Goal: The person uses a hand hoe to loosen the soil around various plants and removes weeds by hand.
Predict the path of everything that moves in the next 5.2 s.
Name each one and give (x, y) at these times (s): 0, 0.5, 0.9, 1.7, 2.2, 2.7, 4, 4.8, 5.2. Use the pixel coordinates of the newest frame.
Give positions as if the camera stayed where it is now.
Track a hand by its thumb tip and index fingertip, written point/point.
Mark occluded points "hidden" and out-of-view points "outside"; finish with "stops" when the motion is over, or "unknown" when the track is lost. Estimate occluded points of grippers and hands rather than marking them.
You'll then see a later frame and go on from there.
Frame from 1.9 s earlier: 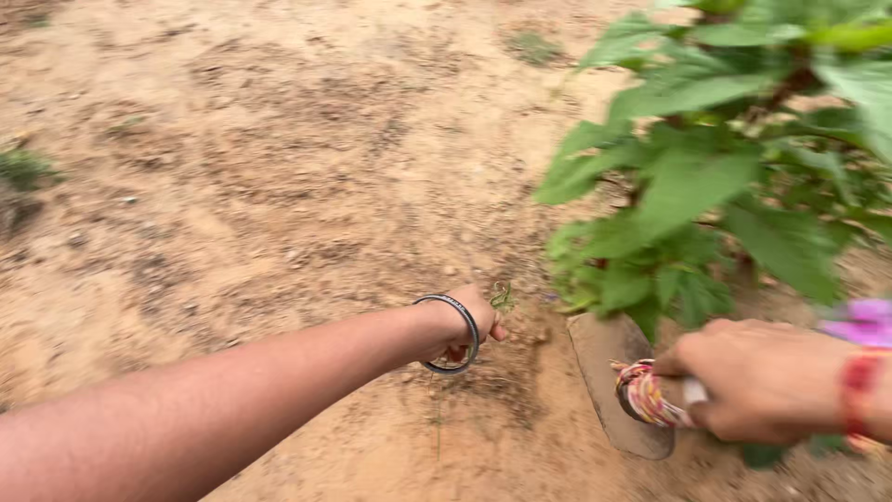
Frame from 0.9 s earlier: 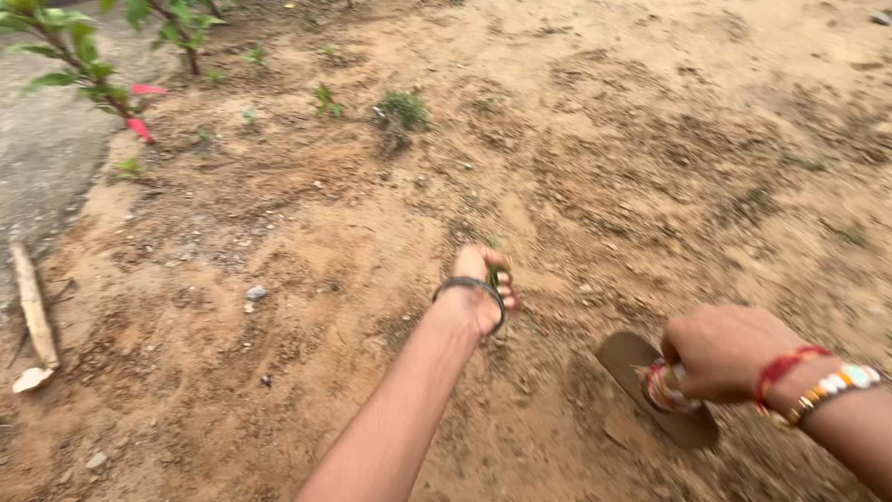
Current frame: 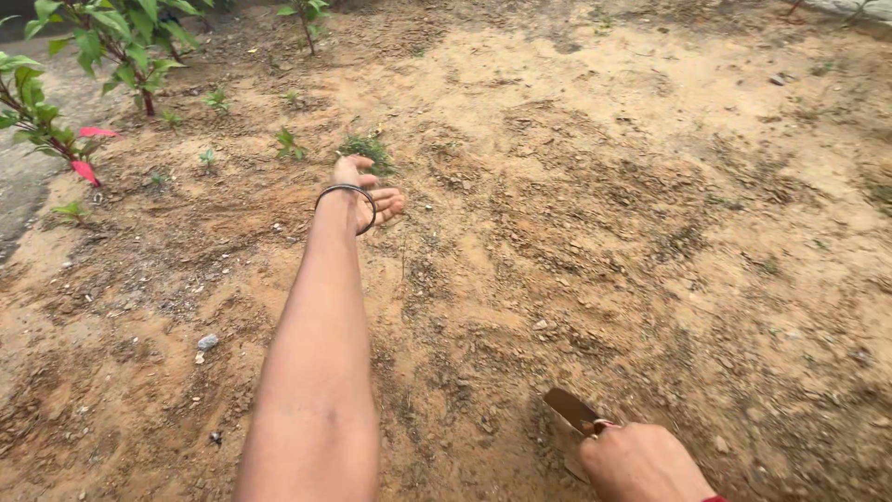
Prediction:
hand hoe with string-wrapped wooden handle: (591, 424) outside outside outside outside outside outside outside outside
left hand: (364, 166)/(375, 181) (685, 378)/(681, 314) outside outside outside outside outside outside outside
right hand: (608, 462)/(613, 464) outside outside outside outside outside outside outside outside

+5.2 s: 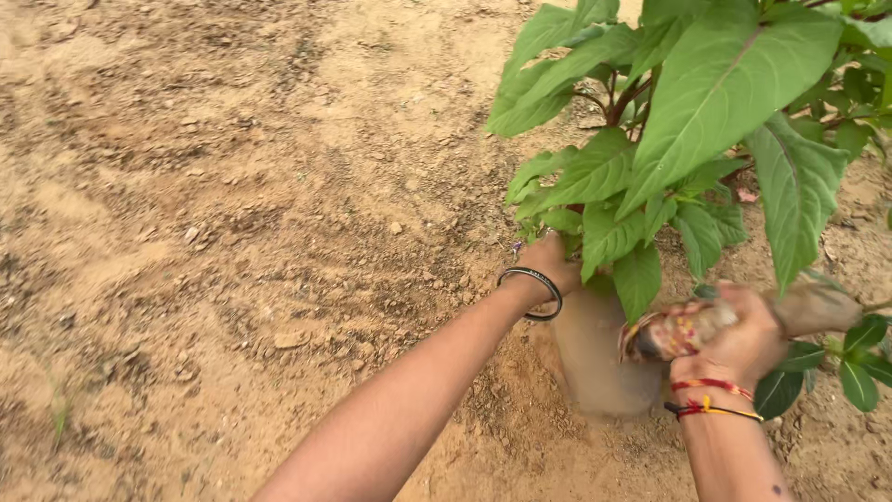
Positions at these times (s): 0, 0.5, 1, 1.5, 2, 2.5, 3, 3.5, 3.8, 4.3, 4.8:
hand hoe with string-wrapped wooden handle: (655, 336) (684, 333) (666, 333) (678, 371) (681, 398) (669, 437) outside outside (781, 493) (758, 475) outside
left hand: (589, 262)/(558, 244) (598, 268)/(578, 259) (603, 278)/(592, 262) (582, 238)/(574, 232) (543, 225)/(570, 228) (628, 337)/(622, 332) (761, 429)/(797, 417) (683, 367)/(715, 353) (679, 356)/(714, 341) (675, 361)/(714, 344) (693, 394)/(731, 364)
right hand: (721, 286)/(721, 294) (759, 287)/(757, 295) (738, 282)/(744, 292) (719, 304)/(717, 310) (730, 345)/(719, 356) (709, 385)/(704, 392) outside outside outside (843, 447)/(841, 453) outside

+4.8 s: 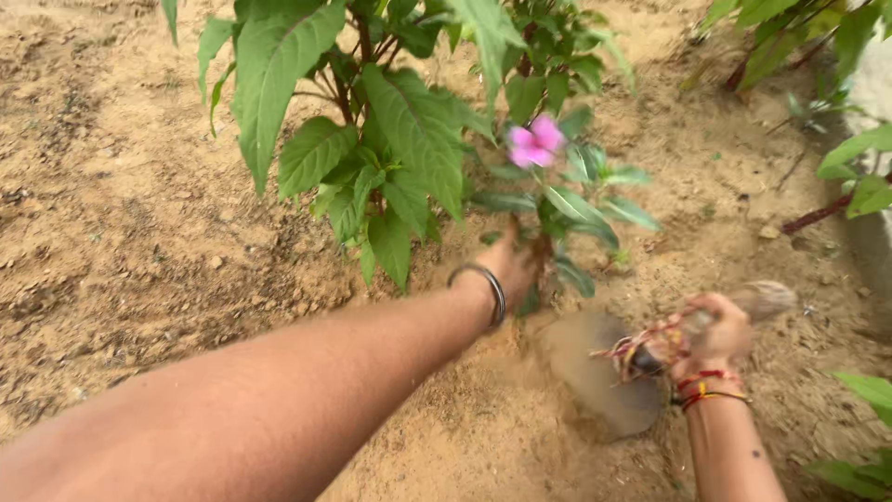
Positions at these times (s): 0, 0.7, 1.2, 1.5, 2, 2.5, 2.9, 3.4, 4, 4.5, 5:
hand hoe with string-wrapped wooden handle: (647, 356) (729, 386) (754, 381) (776, 382) (801, 367) (805, 375) (759, 357) (712, 359) (696, 387) (626, 384) (530, 389)
left hand: (523, 304)/(547, 268) (554, 375)/(565, 341) (538, 378)/(553, 349) (566, 373)/(579, 349) (581, 372)/(595, 345) (624, 343)/(628, 315) (558, 309)/(556, 291) (538, 314)/(547, 292) (527, 322)/(543, 302) (508, 320)/(536, 297) (459, 324)/(484, 299)
right hand: (689, 291)/(686, 296) (818, 354)/(822, 357) (852, 345)/(844, 356) (875, 348)/(876, 355) outside outside (859, 308)/(867, 325) (791, 309)/(808, 322) (752, 326)/(762, 336) (670, 325)/(680, 336) (560, 323)/(558, 329)

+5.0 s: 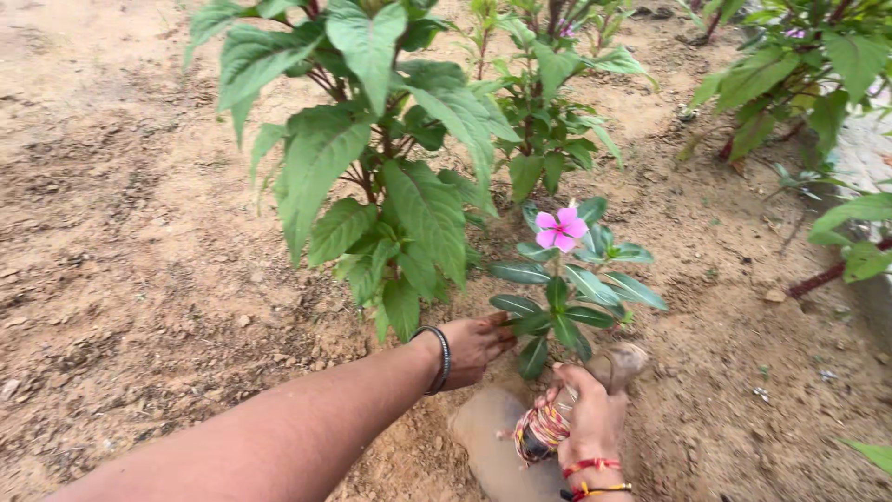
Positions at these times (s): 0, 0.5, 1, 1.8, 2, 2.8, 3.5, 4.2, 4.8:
hand hoe with string-wrapped wooden handle: (541, 430) (502, 381) (505, 360) (466, 367) (472, 356) (473, 344) (445, 359) (481, 338) (445, 321)
left hand: (472, 367)/(495, 344) (406, 349)/(418, 327) (407, 336)/(421, 305) (413, 325)/(425, 294) (401, 326)/(408, 301) (389, 327)/(408, 298) (382, 320)/(404, 296) (391, 295)/(398, 280) (388, 273)/(407, 261)
right hand: (566, 364)/(565, 370) (538, 329)/(554, 330) (535, 318)/(545, 319) (491, 311)/(498, 315) (502, 305)/(506, 313) (492, 284)/(492, 287) (467, 295)/(475, 301) (518, 280)/(529, 285) (478, 271)/(485, 279)

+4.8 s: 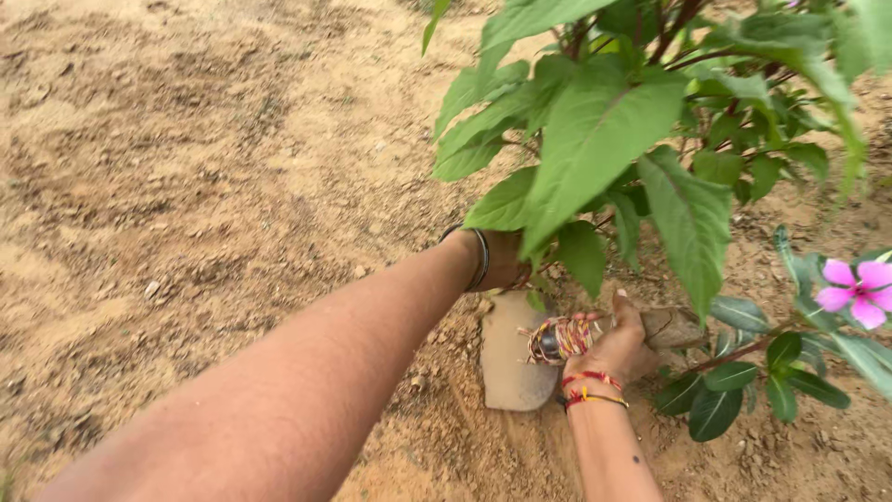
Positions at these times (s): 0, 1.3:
hand hoe with string-wrapped wooden handle: (560, 340) (489, 369)
left hand: (502, 271)/(524, 260) (457, 288)/(468, 284)
right hand: (615, 292)/(619, 302) (536, 429)/(515, 371)

